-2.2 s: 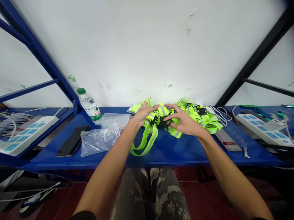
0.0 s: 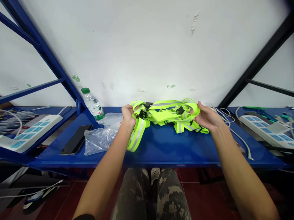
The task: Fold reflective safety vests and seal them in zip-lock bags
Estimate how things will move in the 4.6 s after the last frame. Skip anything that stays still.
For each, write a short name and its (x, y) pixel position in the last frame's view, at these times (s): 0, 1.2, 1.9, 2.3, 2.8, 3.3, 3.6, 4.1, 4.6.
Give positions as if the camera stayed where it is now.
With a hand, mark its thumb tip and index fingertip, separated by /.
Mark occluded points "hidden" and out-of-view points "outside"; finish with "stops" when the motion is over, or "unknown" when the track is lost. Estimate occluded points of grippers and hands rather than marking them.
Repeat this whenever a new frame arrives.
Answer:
neon yellow reflective strap vest: (158, 114) (159, 127) (151, 124) (148, 125) (147, 124) (159, 112) (157, 113) (155, 120) (159, 124)
left hand: (135, 106)/(137, 103) (166, 109)/(167, 113) (153, 97)/(157, 102) (144, 96)/(151, 99) (148, 91)/(151, 97) (136, 92)/(136, 98) (131, 92)/(132, 97) (126, 93)/(127, 97) (156, 98)/(155, 106)
right hand: (196, 103)/(188, 109) (164, 121)/(160, 116) (164, 127)/(159, 109) (159, 131)/(155, 129) (154, 138)/(159, 134) (197, 98)/(193, 99) (192, 110)/(193, 120) (184, 134)/(186, 134) (169, 109)/(167, 100)

